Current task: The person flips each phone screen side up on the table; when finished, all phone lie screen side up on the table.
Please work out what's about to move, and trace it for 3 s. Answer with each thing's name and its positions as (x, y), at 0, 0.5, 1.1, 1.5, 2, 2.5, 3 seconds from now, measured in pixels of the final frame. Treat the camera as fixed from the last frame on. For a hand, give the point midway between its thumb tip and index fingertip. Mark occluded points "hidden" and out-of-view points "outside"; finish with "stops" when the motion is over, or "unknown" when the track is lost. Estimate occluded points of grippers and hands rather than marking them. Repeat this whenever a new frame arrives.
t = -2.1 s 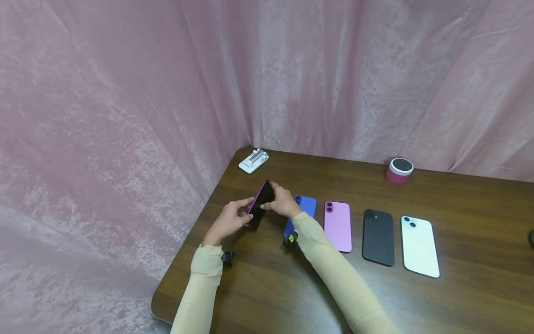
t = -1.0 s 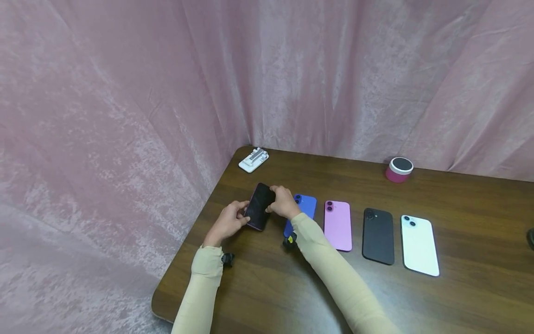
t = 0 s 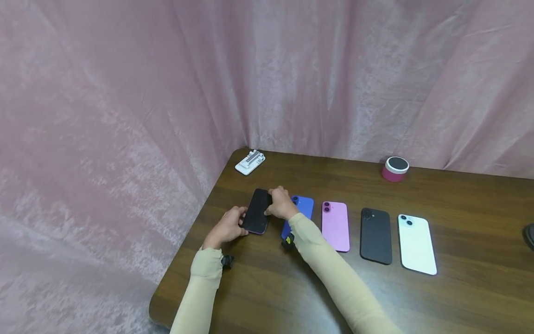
left hand: (247, 220) (246, 221) (246, 223) (248, 220) (252, 208) (270, 205) (282, 211)
right hand: (264, 201) (263, 202) (263, 202) (263, 201) (268, 192) (281, 190) (292, 192)

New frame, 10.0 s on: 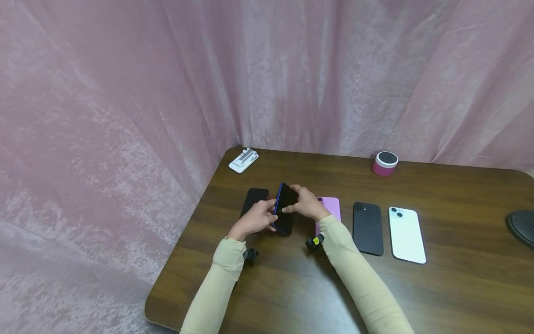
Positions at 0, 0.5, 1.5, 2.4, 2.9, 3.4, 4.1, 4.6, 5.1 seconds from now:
left hand: (277, 209) (279, 216) (275, 217) (279, 218) (279, 217) (282, 209) (296, 206) (314, 210) (319, 218)
right hand: (284, 197) (286, 200) (286, 200) (287, 202) (287, 202) (290, 192) (301, 186) (324, 186) (327, 197)

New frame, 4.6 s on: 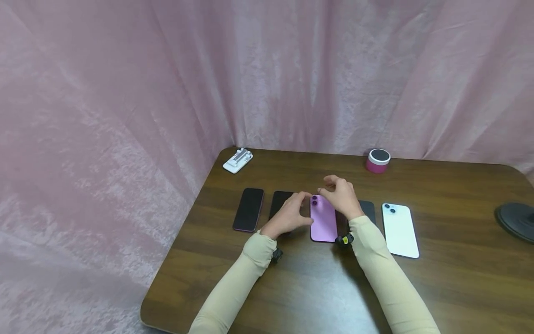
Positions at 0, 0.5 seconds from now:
right hand: (318, 184) (322, 195)

